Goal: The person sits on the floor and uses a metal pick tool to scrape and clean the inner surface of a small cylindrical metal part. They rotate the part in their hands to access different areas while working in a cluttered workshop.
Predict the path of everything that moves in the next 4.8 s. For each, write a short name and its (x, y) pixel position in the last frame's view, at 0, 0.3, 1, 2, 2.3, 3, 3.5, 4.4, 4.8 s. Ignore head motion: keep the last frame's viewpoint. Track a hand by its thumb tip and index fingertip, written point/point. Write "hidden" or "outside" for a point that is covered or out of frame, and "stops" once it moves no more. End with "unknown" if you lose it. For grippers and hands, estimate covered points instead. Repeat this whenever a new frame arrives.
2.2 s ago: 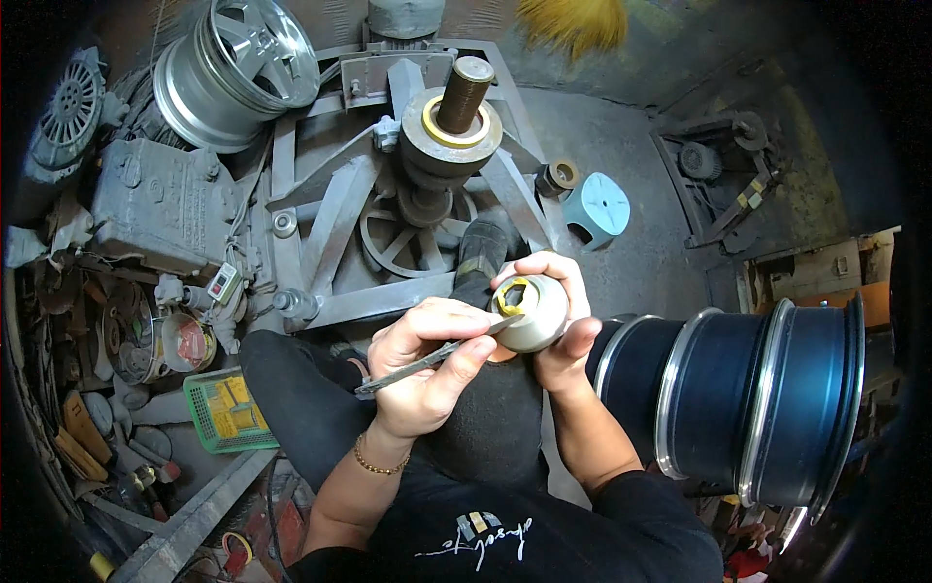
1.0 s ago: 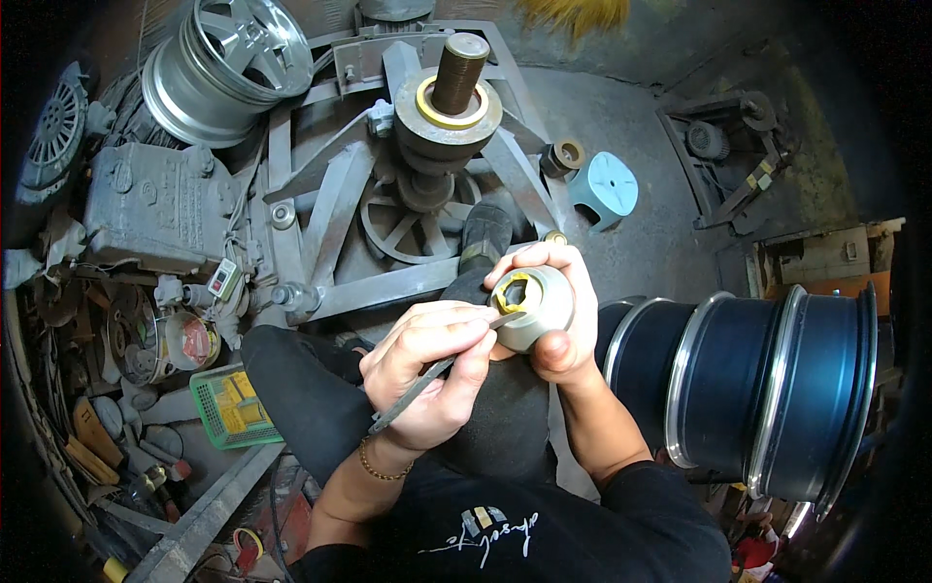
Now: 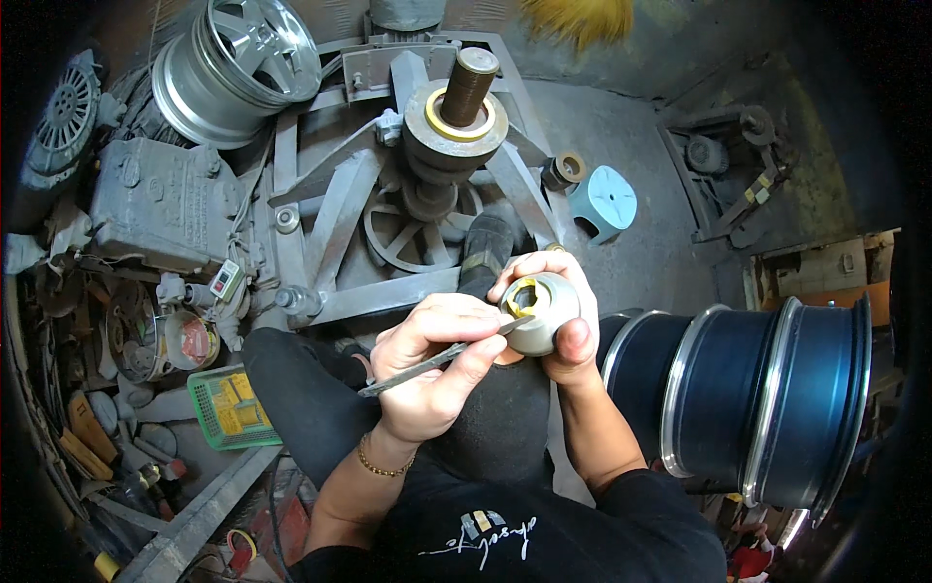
flat metal scraping blade: (441, 357) (441, 359) (433, 349) (441, 368) (440, 369) (436, 361) (434, 383) (437, 343) (435, 340)
right hand: (582, 333)/(512, 267) (579, 341)/(517, 267) (600, 312)/(507, 271) (567, 358)/(519, 273) (574, 349)/(513, 274) (577, 340)/(510, 272) (581, 339)/(506, 280) (593, 323)/(499, 278) (601, 299)/(506, 267)

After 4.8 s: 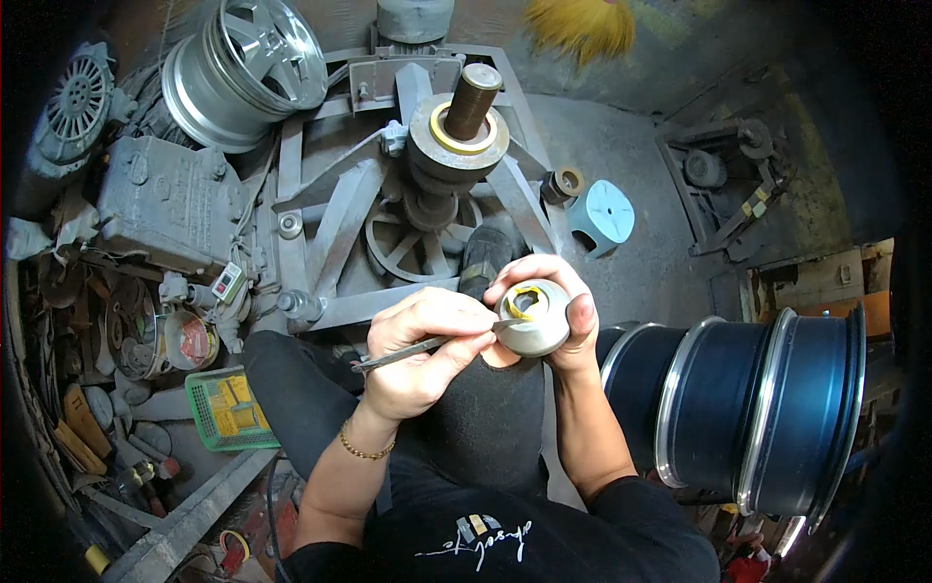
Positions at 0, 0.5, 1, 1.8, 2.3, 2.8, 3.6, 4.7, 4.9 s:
flat metal scraping blade: (434, 344) (438, 360) (444, 366) (437, 366) (428, 345) (438, 360) (414, 389) (452, 416) (472, 438)
small cylindrical metal part with yellow-lined bore: (533, 316) (533, 324) (534, 328) (532, 321) (534, 318) (528, 320) (507, 346) (500, 348) (498, 348)
left hand: (479, 337)/(477, 326) (485, 363)/(479, 346) (503, 356)/(496, 340) (490, 344)/(489, 330) (479, 344)/(464, 326) (491, 349)/(481, 332) (481, 372)/(477, 336) (488, 371)/(494, 346) (486, 392)/(494, 354)
right hand: (594, 307)/(503, 276) (586, 352)/(521, 258) (577, 352)/(531, 276) (591, 324)/(516, 278) (602, 286)/(510, 275) (592, 329)/(499, 273) (494, 411)/(511, 318) (483, 408)/(494, 329) (481, 398)/(492, 329)

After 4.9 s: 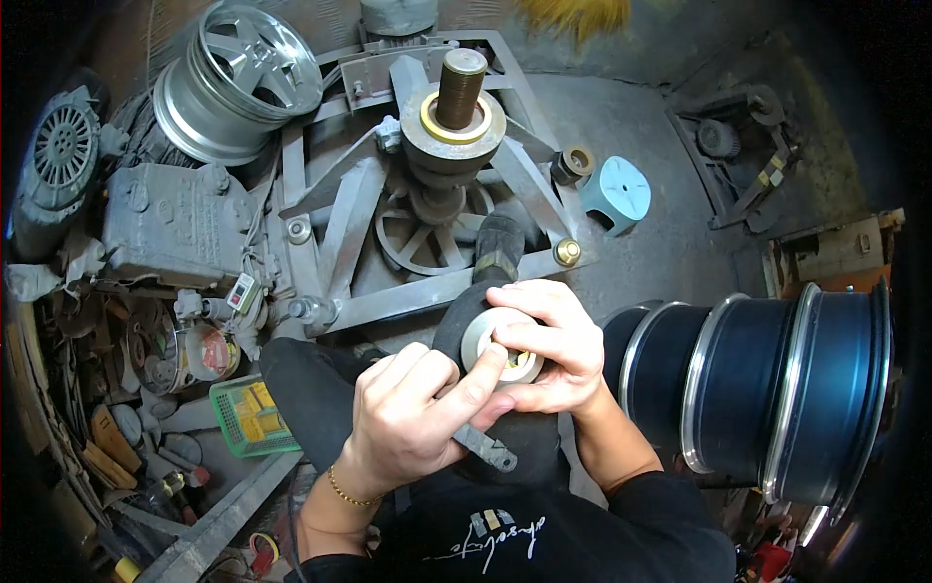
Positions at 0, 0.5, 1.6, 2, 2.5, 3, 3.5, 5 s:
flat metal scraping blade: (478, 442) (442, 441) (446, 441) (478, 429) (449, 430) (429, 420) (447, 411) (470, 429)
left hand: (492, 393)/(496, 355) (489, 394)/(495, 364) (496, 387)/(500, 353) (493, 386)/(495, 351) (497, 395)/(489, 361) (488, 380)/(491, 348) (490, 385)/(486, 334) (494, 387)/(494, 337)
right hand: (488, 399)/(495, 327) (489, 405)/(533, 330) (482, 389)/(505, 330) (481, 389)/(510, 329) (479, 394)/(501, 344) (474, 385)/(515, 315) (469, 386)/(511, 314) (472, 382)/(510, 306)

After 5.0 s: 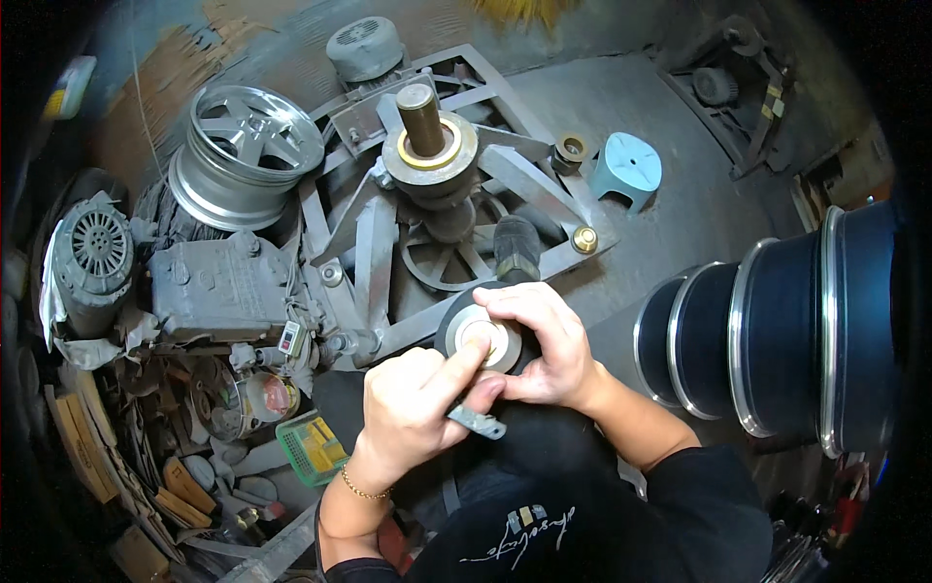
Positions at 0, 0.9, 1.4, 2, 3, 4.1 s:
flat metal scraping blade: (472, 420) (426, 408) (427, 388) (450, 412) (375, 352) (293, 383)
small cylindrical metal part with yellow-lined bore: (484, 340) (485, 342) (472, 338) (477, 340) (528, 322) (524, 317)
left hand: (491, 379)/(479, 334) (470, 377)/(471, 341) (467, 361)/(463, 348) (478, 390)/(476, 345) (389, 337)/(405, 336) (262, 371)/(291, 359)
right hand: (474, 378)/(489, 304) (473, 381)/(485, 315) (465, 383)/(477, 344) (471, 379)/(482, 315) (531, 361)/(510, 339) (822, 342)/(755, 189)

